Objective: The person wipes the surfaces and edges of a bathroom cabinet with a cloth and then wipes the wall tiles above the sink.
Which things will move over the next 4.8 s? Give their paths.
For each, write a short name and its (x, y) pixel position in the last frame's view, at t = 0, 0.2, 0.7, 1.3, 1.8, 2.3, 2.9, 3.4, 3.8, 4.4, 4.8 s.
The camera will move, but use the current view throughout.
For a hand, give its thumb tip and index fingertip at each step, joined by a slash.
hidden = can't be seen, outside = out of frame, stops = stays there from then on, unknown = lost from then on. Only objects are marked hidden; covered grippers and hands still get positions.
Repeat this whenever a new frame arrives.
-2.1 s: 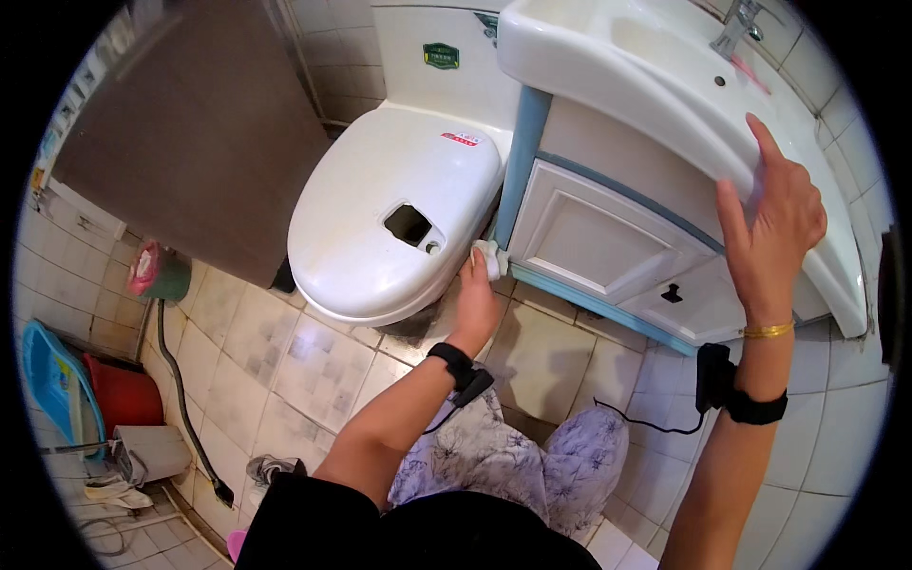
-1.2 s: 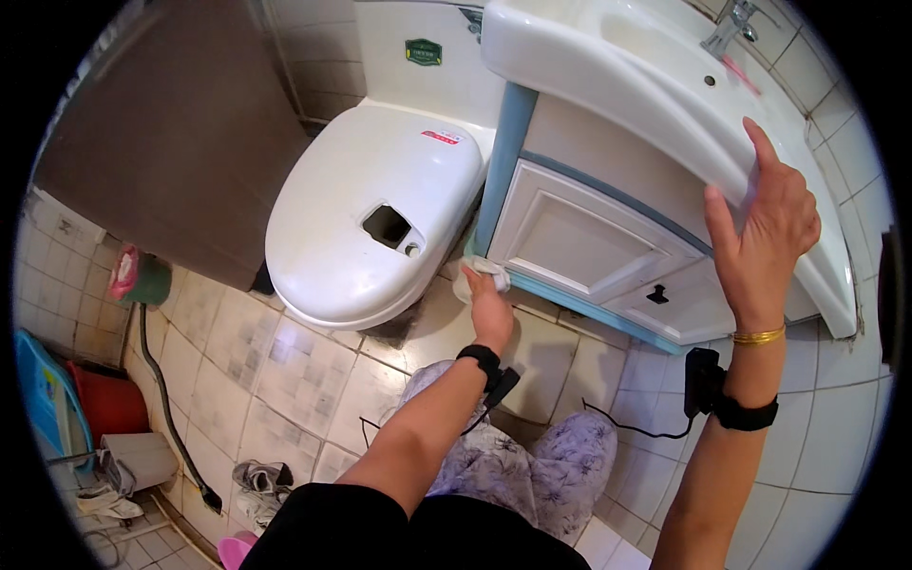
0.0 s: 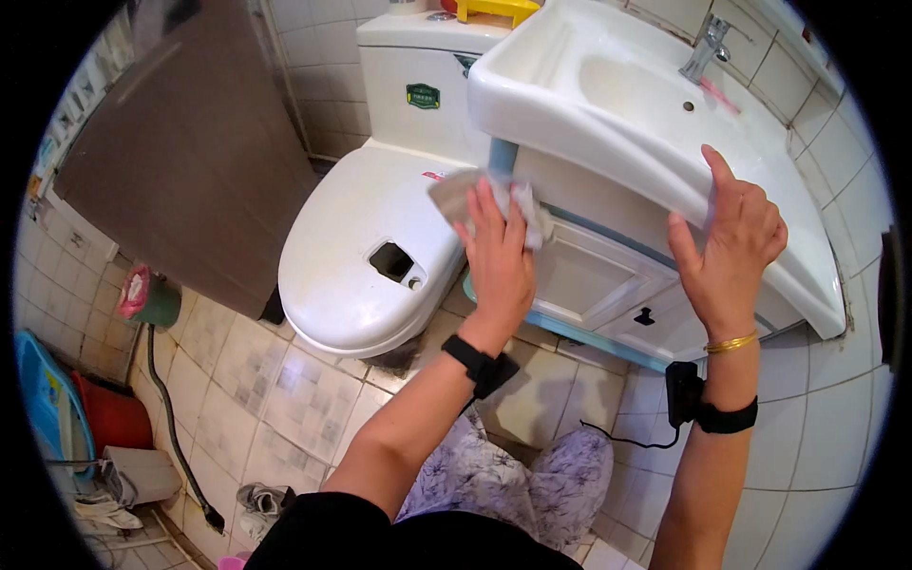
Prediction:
white cleaning cloth: (492, 207) (491, 205) (504, 171) (530, 185) (558, 198) (546, 221) (526, 209) (525, 210) (542, 218) (602, 236) (567, 224)
left hand: (517, 244)/(518, 198) (504, 245)/(507, 200) (518, 217)/(524, 163) (567, 222)/(574, 180) (596, 233)/(613, 197) (559, 249)/(577, 233) (514, 229)/(548, 209) (525, 234)/(552, 213) (530, 238)/(562, 220) (601, 261)/(624, 252) (556, 242)/(582, 228)

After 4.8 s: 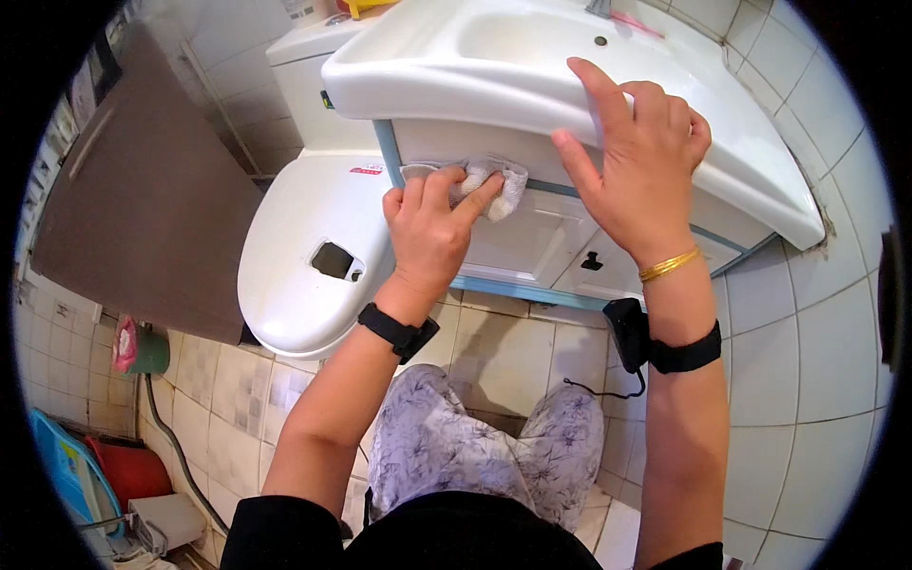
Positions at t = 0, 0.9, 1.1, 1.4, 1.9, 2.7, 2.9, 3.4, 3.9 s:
white cleaning cloth: (477, 184) (468, 186) (407, 170) (417, 184) (422, 220) (422, 215) (415, 202) (532, 162) (583, 177)
left hand: (472, 205)/(493, 184) (451, 204)/(475, 178) (400, 201)/(409, 162) (415, 219)/(415, 179) (424, 241)/(423, 211) (429, 240)/(419, 211) (429, 228)/(411, 199) (539, 196)/(547, 153) (580, 197)/(592, 169)

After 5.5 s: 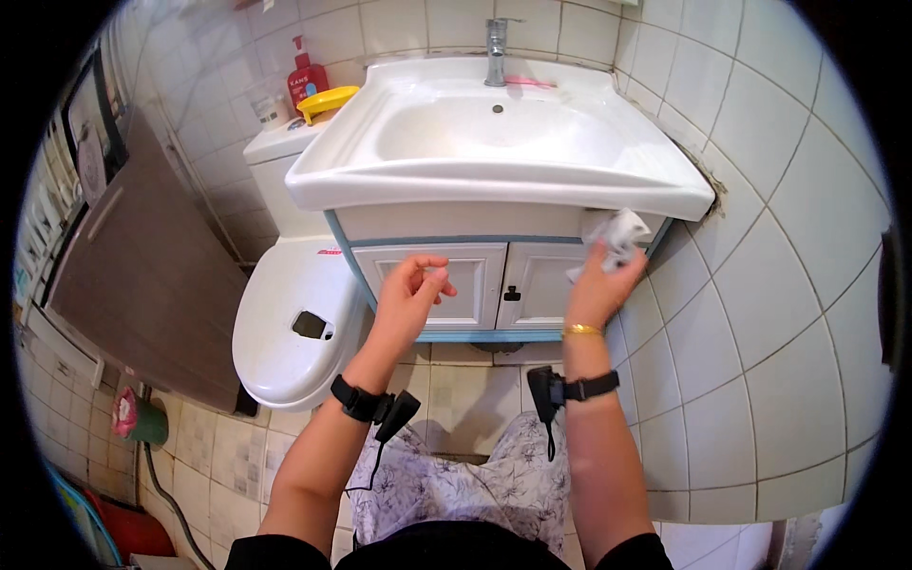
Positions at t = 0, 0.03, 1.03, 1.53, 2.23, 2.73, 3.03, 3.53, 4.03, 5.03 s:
white cleaning cloth: (616, 237) (609, 231) (604, 228) (638, 241) (629, 244) (586, 231) (609, 190) (570, 189) (486, 188) (525, 196)
left hand: (444, 270)/(446, 263) (446, 274)/(448, 267) (492, 296)/(496, 289) (488, 310)/(492, 303) (492, 326)/(497, 321) (487, 336)/(495, 333) (475, 334)/(485, 329) (471, 330)/(481, 325) (451, 334)/(461, 330) (459, 323)/(468, 320)
right hand: (584, 244)/(608, 236) (573, 242)/(598, 230) (592, 249)/(593, 222) (623, 260)/(631, 234) (615, 268)/(621, 239) (603, 256)/(599, 237) (604, 220)/(611, 194) (580, 218)/(586, 194) (500, 220)/(500, 192) (547, 219)/(536, 193)

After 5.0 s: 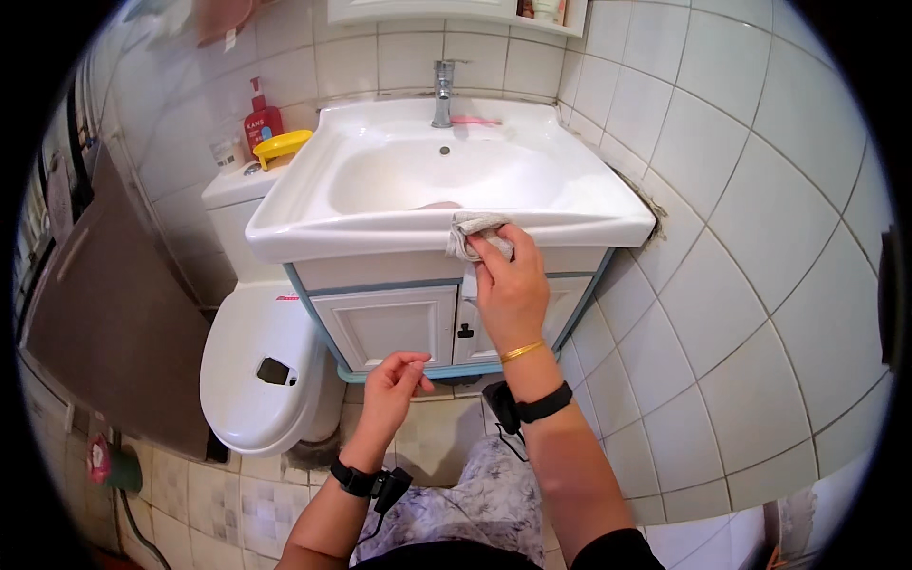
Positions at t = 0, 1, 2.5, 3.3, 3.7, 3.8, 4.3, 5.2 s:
white cleaning cloth: (476, 239) (643, 220) (531, 261) (445, 262) (378, 270) (342, 272) (324, 301) (343, 305)
left hand: (420, 362)/(428, 358) (445, 364)/(453, 361) (421, 378)/(428, 374) (385, 379)/(393, 373) (369, 384)/(377, 379) (366, 386)/(373, 380) (350, 391)/(357, 384) (349, 382)/(356, 376)
right hand: (498, 260)/(486, 236) (632, 245)/(642, 212) (518, 284)/(518, 256) (453, 286)/(440, 260) (397, 293)/(378, 271) (373, 297)/(352, 276) (342, 313)/(323, 292) (359, 308)/(346, 289)

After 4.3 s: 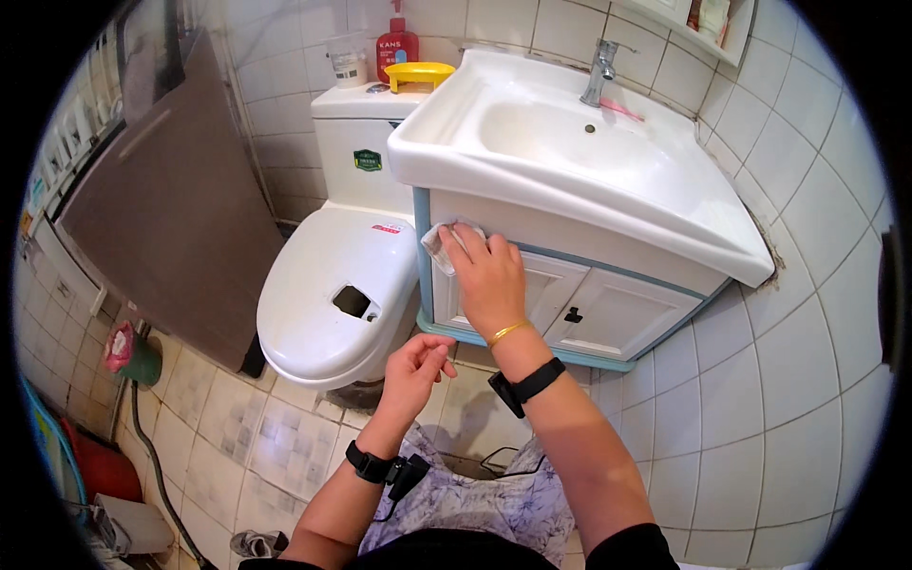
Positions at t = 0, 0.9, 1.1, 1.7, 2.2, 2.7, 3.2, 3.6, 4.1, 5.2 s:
white cleaning cloth: (446, 244) (465, 254) (482, 259) (464, 253) (469, 258) (466, 256) (450, 252) (438, 247) (444, 250) (526, 268)
left hand: (445, 346)/(452, 341) (447, 337)/(455, 332) (455, 339)/(464, 335) (456, 338)/(465, 334) (440, 335)/(449, 330) (443, 333)/(452, 329) (440, 333)/(449, 330) (430, 332)/(438, 328) (435, 334)/(443, 331) (479, 346)/(488, 342)
right hand: (462, 262)/(449, 235) (481, 262)/(472, 238) (496, 268)/(487, 243) (484, 260)/(473, 237) (489, 264)/(476, 242) (485, 263)/(472, 240) (467, 256)/(455, 236) (458, 255)/(441, 232) (466, 255)/(450, 236) (544, 286)/(531, 251)

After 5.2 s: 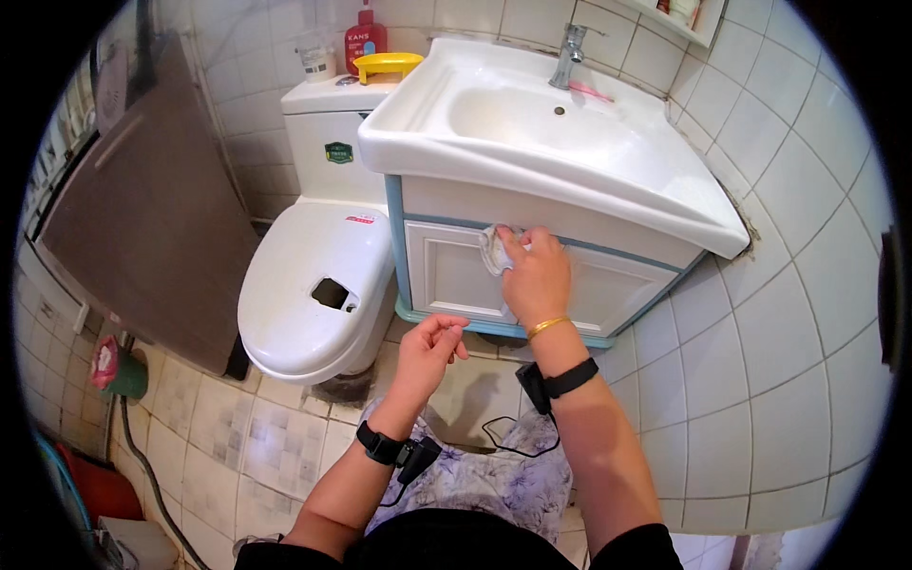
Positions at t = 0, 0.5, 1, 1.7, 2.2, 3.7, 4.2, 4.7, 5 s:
white cleaning cloth: (497, 248) (481, 244) (499, 249) (501, 250) (519, 251) (608, 268) (621, 270) (625, 271) (653, 279)
left hand: (456, 328)/(464, 324) (454, 328)/(463, 324) (446, 327)/(455, 321) (443, 329)/(452, 325) (463, 331)/(471, 328) (496, 343)/(504, 338) (500, 349)/(507, 346) (510, 350)/(516, 348) (513, 352)/(519, 351)
right hand: (516, 264)/(501, 231) (507, 257)/(489, 227) (516, 255)/(500, 233) (519, 258)/(501, 232) (536, 268)/(521, 235) (616, 286)/(612, 251) (629, 287)/(630, 257) (642, 291)/(643, 259) (662, 296)/(668, 265)

